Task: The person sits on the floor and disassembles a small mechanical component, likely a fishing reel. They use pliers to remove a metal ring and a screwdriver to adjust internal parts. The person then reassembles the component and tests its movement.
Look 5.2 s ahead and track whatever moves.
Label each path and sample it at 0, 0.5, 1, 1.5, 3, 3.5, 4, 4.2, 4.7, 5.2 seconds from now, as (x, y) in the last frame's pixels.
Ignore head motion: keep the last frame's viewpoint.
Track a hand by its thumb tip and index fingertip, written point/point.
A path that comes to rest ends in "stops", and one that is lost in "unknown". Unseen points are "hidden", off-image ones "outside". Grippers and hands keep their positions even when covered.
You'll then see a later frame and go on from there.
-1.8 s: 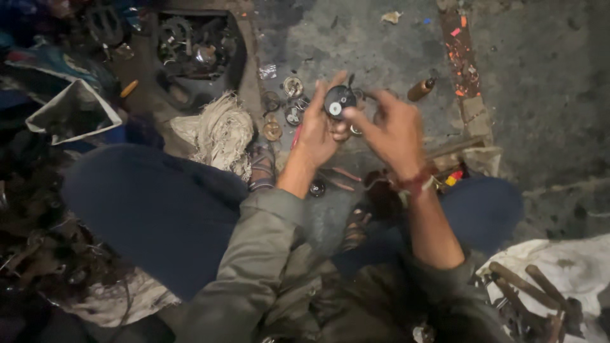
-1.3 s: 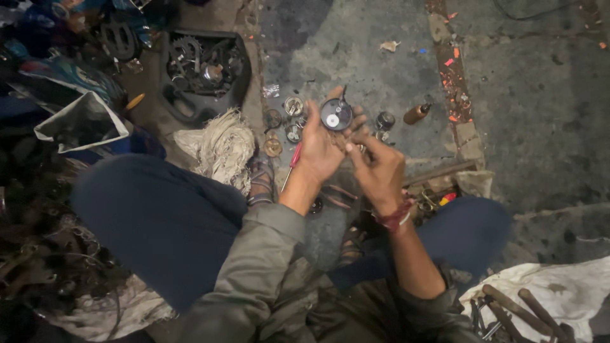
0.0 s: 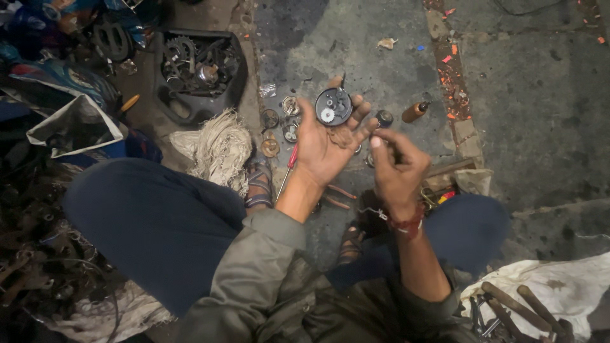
black round bell base with white gear: (334, 107) (331, 109) (333, 112) (345, 118) (347, 122) (330, 113) (304, 106) (298, 104) (303, 106) (323, 118)
rusty brown bell striker arm: (339, 137) (337, 142) (337, 143) hidden hidden hidden hidden hidden hidden (328, 146)
left hand: (297, 98)/(337, 79) (295, 99)/(337, 78) (295, 98)/(342, 83) (308, 99)/(352, 90) (318, 111)/(357, 104) (296, 102)/(335, 95) (270, 95)/(307, 85) (267, 95)/(301, 85) (272, 96)/(307, 89) (294, 106)/(328, 101)
right hand: (376, 139)/(377, 133) (371, 149)/(374, 140) (374, 146)/(376, 139) (378, 143)/(379, 135) (347, 124)/(363, 123) (405, 93)/(374, 92) (345, 130)/(341, 132) (334, 150)/(335, 149) (351, 102)/(353, 103) (323, 115)/(333, 109)

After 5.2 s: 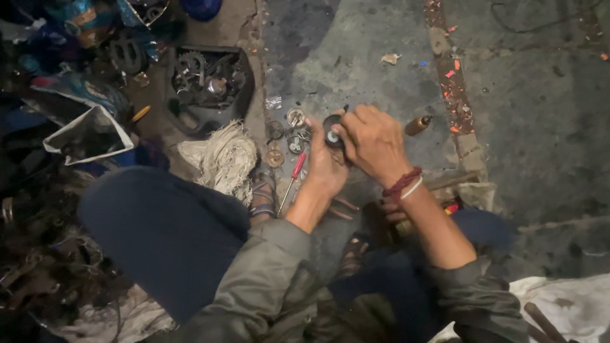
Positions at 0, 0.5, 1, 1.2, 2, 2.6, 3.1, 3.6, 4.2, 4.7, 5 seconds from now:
black round bell base with white gear: (335, 131) (339, 132) (345, 128) (343, 124) (341, 123) (343, 122) (343, 122) (340, 120) (343, 119) (339, 124) (339, 124)
left hand: (307, 119)/(339, 114) (311, 121)/(345, 126) (312, 118)/(351, 111) (306, 117)/(348, 106) (301, 118)/(347, 102) (300, 117)/(347, 101) (299, 119)/(348, 100) (296, 116)/(346, 98) (297, 118)/(347, 96) (292, 122)/(345, 104) (291, 123)/(344, 103)
right hand: (336, 128)/(345, 123) (335, 129)/(349, 124) (403, 116)/(399, 112) (384, 151)/(382, 149) (369, 155)/(373, 154) (366, 160)/(364, 151) (364, 165)/(362, 151) (369, 167)/(362, 156) (365, 169)/(362, 160) stops

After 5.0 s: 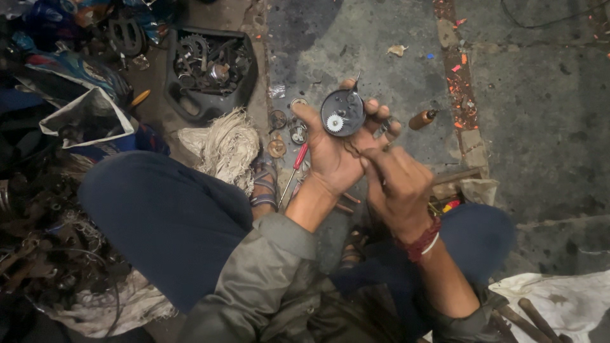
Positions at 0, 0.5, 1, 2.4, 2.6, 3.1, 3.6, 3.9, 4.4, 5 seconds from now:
black round bell base with white gear: (342, 113) (349, 116) (364, 121) (387, 130) (390, 133) (390, 136) (392, 140) (394, 142) (390, 145) (388, 145)
rusty brown bell striker arm: (353, 149) (355, 148) hidden (407, 122) (409, 123) (407, 129) (410, 130) (413, 130) (403, 140) (394, 136)
left hand: (292, 111)/(349, 92) (300, 116)/(356, 93) (320, 123)/(368, 94) (360, 138)/(388, 104) (367, 140)/(393, 106) (363, 138)/(394, 108) (381, 132)/(395, 116) (384, 128)/(400, 122) (374, 109)/(405, 139) (378, 105)/(400, 137)
right hand: (366, 158)/(367, 152) (360, 157)/(368, 142) (358, 157)/(362, 146) (410, 137)/(409, 123) (411, 136)/(408, 123) (410, 143)/(408, 129) (414, 140)/(411, 128) (420, 138)/(416, 126) (412, 145)/(407, 131) (398, 150)/(401, 137)

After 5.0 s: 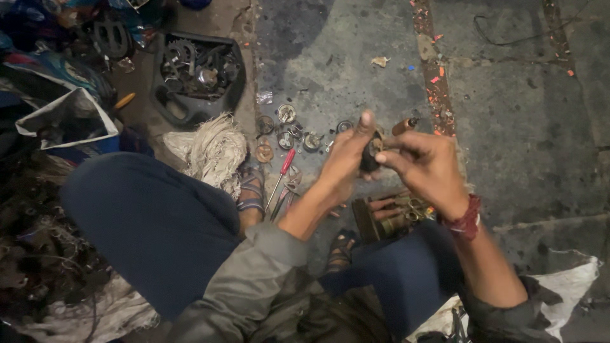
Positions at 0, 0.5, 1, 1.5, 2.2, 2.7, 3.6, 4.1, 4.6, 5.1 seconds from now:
black round bell base with white gear: (372, 152) (366, 141) (364, 146) (363, 147) (372, 135) (371, 139) (369, 140) (366, 142) (368, 147) (363, 140)
rusty brown bell striker arm: (377, 144) (371, 139) (367, 144) (366, 144) (375, 132) (375, 135) (371, 137) (369, 142) (371, 147) (367, 139)
left hand: (363, 114)/(383, 145) (339, 107)/(383, 131) (349, 106)/(378, 133) (351, 107)/(379, 134) (367, 137)/(383, 118) (385, 168)/(386, 125) (390, 167)/(384, 121) (384, 170)/(384, 125) (386, 174)/(386, 130) (386, 164)/(380, 122)
right hand: (381, 157)/(384, 145) (379, 157)/(384, 143) (395, 145)/(395, 139) (393, 146)/(394, 144) (401, 144)/(406, 151) (405, 151)/(410, 157) (401, 152)/(405, 154) (399, 155)/(400, 151) (402, 153)/(405, 147) (398, 161)/(400, 152)

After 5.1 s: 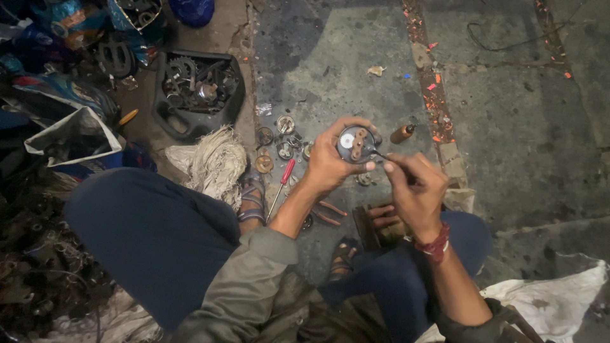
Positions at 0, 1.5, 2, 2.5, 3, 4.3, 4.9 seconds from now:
rusty brown bell striker arm: (358, 144) (359, 138) (364, 141) (368, 144) (371, 141) (372, 145) (371, 146)
left hand: (378, 168)/(371, 127) (359, 147)/(352, 115) (363, 147)/(359, 117) (360, 152)/(362, 120) (360, 152)/(363, 122) (360, 160)/(364, 120) (359, 159)/(365, 123)
right hand: (391, 164)/(391, 155) (374, 140)/(371, 129) (377, 142)/(371, 132) (372, 135)/(389, 145) (379, 129)/(384, 137) (376, 142)/(382, 138) (377, 146)/(383, 142)

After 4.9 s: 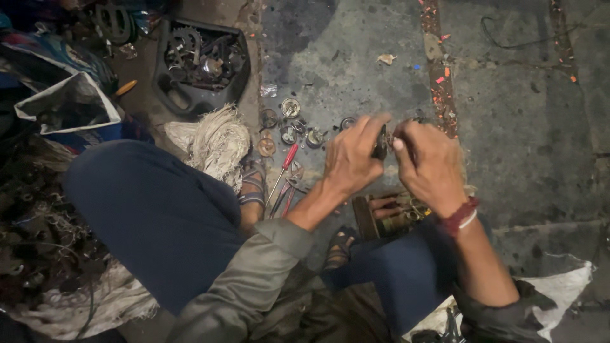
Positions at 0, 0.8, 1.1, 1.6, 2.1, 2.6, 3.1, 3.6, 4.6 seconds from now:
black round bell base with white gear: (380, 143) (379, 141) (382, 144) (384, 145) (381, 147) (384, 151) (384, 150) (378, 167) (376, 172)
rusty brown bell striker arm: (389, 139) (388, 137) (389, 139) (390, 138) (389, 141) (391, 145) (392, 148) (380, 166) (380, 170)
left hand: (373, 151)/(385, 114) (374, 148)/(385, 114) (373, 151)/(386, 116) (376, 152)/(387, 117) (374, 149)/(387, 117) (383, 151)/(392, 122) (381, 157)/(394, 125) (384, 170)/(396, 147) (382, 176)/(392, 150)
right hand: (395, 139)/(401, 136) (398, 139)/(399, 134) (395, 141)/(400, 138) (396, 139)/(405, 144) (397, 146)/(401, 137) (395, 146)/(406, 152) (403, 160)/(406, 147) (386, 176)/(401, 177) (387, 183)/(396, 178)

